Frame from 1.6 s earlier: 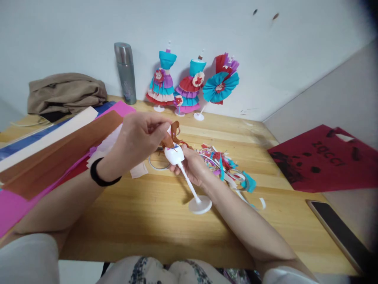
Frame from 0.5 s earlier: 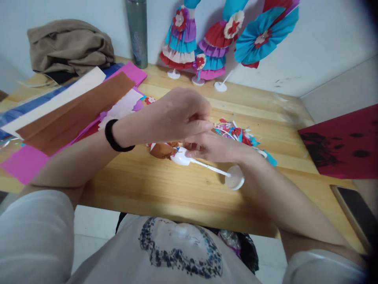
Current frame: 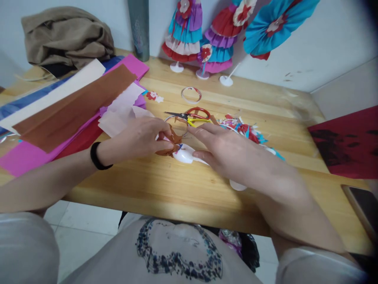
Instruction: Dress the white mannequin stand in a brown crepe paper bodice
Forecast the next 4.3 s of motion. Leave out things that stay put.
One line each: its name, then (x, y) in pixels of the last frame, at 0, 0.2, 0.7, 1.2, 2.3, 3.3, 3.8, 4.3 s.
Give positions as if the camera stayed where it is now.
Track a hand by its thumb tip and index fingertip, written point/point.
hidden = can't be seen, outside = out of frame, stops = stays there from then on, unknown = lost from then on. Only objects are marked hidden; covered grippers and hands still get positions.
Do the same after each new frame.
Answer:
left hand: (172, 143)/(170, 142) (171, 145)/(166, 144) (168, 142)/(162, 144) (169, 142)/(162, 146) (172, 143)/(165, 144) (172, 142)/(170, 144) (171, 139)/(172, 140) (174, 143)/(173, 146)
right hand: (194, 148)/(184, 136) (184, 144)/(177, 133) (183, 140)/(181, 145) (185, 140)/(178, 146) unknown

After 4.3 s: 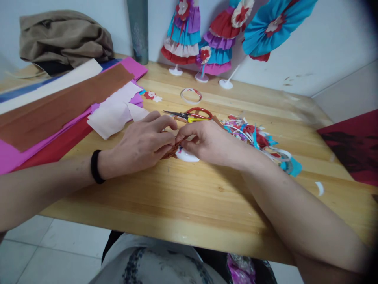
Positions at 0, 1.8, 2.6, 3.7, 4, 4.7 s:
white mannequin stand: (187, 155) (189, 149) (218, 93) (237, 126) (229, 125) (215, 120)
brown crepe paper bodice: (171, 149) (163, 146) (228, 40) (274, 78) (260, 77) (234, 76)
left hand: (172, 142)/(171, 146) (159, 109)/(166, 110) (242, 60)/(229, 91) (277, 74)/(243, 125) (273, 87)/(242, 122) (240, 92)/(234, 114)
right hand: (185, 143)/(173, 147) (200, 154)/(192, 151) (232, 103)/(246, 109) (315, 56)/(338, 57) (303, 51)/(314, 58) (271, 68)/(278, 72)

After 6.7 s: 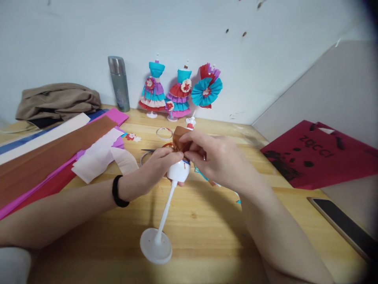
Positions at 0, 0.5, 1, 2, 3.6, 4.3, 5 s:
white mannequin stand: (178, 171) (179, 172) (180, 165) (179, 164) (183, 143) (180, 153) (181, 156)
brown crepe paper bodice: (182, 140) (184, 141) (184, 135) (182, 131) (185, 109) (180, 117) (185, 123)
left hand: (186, 155)/(186, 167) (189, 154)/(185, 169) (189, 145)/(188, 160) (185, 143)/(185, 156) (180, 135)/(190, 126) (192, 151)/(187, 134) (192, 153)/(186, 146)
right hand: (191, 151)/(183, 149) (195, 153)/(183, 153) (195, 144)/(199, 153) (190, 141)/(200, 154) (184, 141)/(181, 128) (191, 136)/(190, 126) (189, 138)/(201, 142)

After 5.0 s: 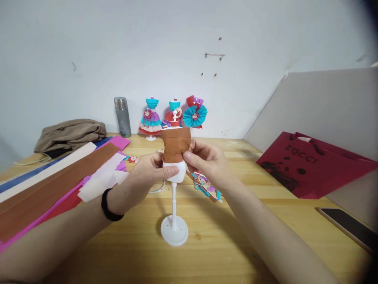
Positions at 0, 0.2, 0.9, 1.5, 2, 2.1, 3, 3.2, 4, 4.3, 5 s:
white mannequin stand: (175, 171) (175, 172) (174, 171) (171, 172) (170, 172) (169, 173) (166, 177) (166, 178) (165, 178) (165, 178) (166, 175)
brown crepe paper bodice: (176, 144) (178, 146) (178, 146) (173, 147) (171, 147) (170, 148) (167, 151) stops
left hand: (183, 167)/(180, 163) (184, 168)/(180, 162) (183, 167)/(179, 161) (163, 156)/(163, 165) (162, 158)/(162, 162) (163, 158)/(162, 164) (152, 158)/(152, 169) (152, 157)/(152, 167) (150, 157)/(149, 169) (149, 157)/(148, 167) (154, 156)/(155, 164)
right hand: (178, 155)/(190, 158) (182, 157)/(192, 160) (173, 165)/(171, 158) (174, 161)/(169, 163) (171, 162)/(168, 165) (170, 163)/(168, 165) (166, 166)/(167, 170) (165, 167)/(169, 172) (164, 166)/(169, 172) (164, 167)/(170, 172) (167, 164)/(166, 169)

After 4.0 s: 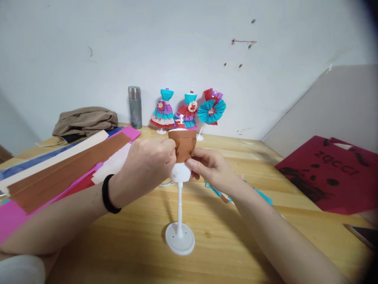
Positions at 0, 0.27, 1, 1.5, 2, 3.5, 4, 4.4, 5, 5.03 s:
white mannequin stand: (181, 173) (181, 173) (182, 170) (190, 160) (188, 157) (178, 155) (174, 151) (174, 149) (177, 153) (177, 153)
brown crepe paper bodice: (183, 145) (183, 145) (185, 143) (200, 133) (196, 132) (192, 137) (193, 136) (192, 135) (195, 137) (196, 138)
left hand: (165, 149)/(163, 161) (164, 149)/(163, 160) (170, 149)/(170, 157) (196, 162)/(198, 174) (197, 161)/(188, 162) (192, 165)/(184, 156) (187, 158)/(176, 151) (192, 157)/(182, 147) (191, 149)/(181, 162) (190, 147)/(180, 162)
right hand: (181, 160)/(184, 167) (181, 161)/(185, 167) (186, 158)/(181, 164) (203, 151)/(192, 151) (201, 142)/(208, 151) (193, 149)/(200, 154) (205, 138)/(202, 150) (207, 147)/(214, 151) (202, 150)/(203, 153) (202, 150)/(203, 153)

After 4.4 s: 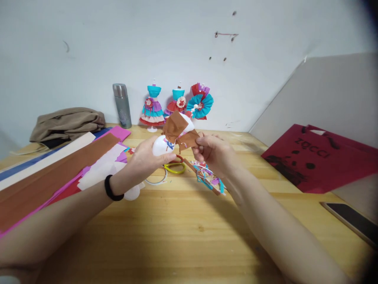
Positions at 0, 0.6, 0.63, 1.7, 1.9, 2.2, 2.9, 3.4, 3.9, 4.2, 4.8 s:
white mannequin stand: (163, 147) (164, 150) (165, 151) (165, 157) (166, 157) (166, 156) (167, 156) (162, 151) (163, 153) (164, 152) (166, 155)
brown crepe paper bodice: (179, 131) (182, 133) (182, 134) (190, 141) (191, 141) (191, 143) (190, 142) (183, 135) stops
left hand: (180, 154)/(171, 144) (178, 145)/(169, 159) (177, 143)/(169, 160) (173, 142)/(171, 159) (175, 142)/(171, 158) (177, 142)/(171, 163) (182, 145)/(173, 162) (176, 138)/(169, 158) (178, 143)/(168, 156) (178, 150)/(169, 157) (179, 152)/(168, 162)
right hand: (194, 142)/(201, 146) (189, 145)/(191, 149) (189, 145)/(190, 149) (193, 146)/(191, 149) (190, 147)/(192, 148) (190, 148)/(193, 150) (187, 146)/(195, 152) (179, 147)/(183, 149) (179, 150)/(182, 158) (179, 149)/(183, 160) (182, 153)/(180, 157)

